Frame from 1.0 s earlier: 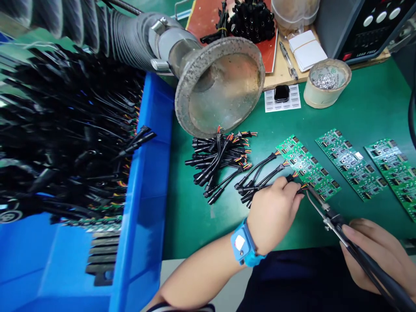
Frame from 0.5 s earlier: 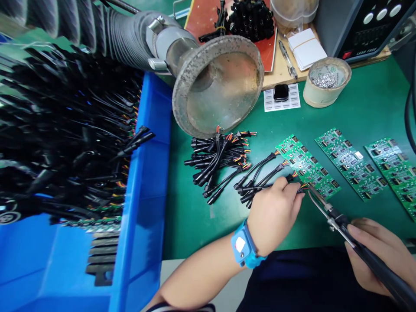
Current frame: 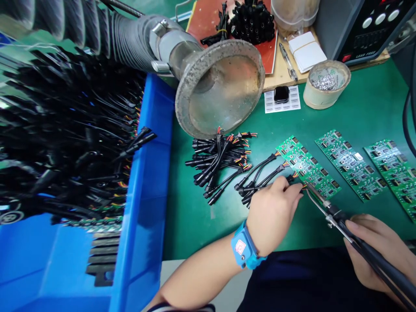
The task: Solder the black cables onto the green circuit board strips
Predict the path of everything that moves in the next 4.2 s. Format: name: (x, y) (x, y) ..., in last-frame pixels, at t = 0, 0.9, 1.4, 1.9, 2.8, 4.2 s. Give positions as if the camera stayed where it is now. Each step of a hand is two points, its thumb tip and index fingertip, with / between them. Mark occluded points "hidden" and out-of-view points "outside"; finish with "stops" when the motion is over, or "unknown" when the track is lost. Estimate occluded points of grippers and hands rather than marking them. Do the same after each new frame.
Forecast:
soldering iron with solder feeder: (354, 241) (353, 240) (357, 219) (360, 202) (367, 227) (347, 238)
black cable with orange wire ends: (301, 191) (302, 191) (290, 197) (278, 203) (299, 192) (294, 190)
left hand: (298, 195)/(301, 187) (299, 196)/(300, 187) (304, 198)/(301, 184) (161, 62)/(172, 75) (305, 198)/(302, 188) (299, 195)/(305, 189)

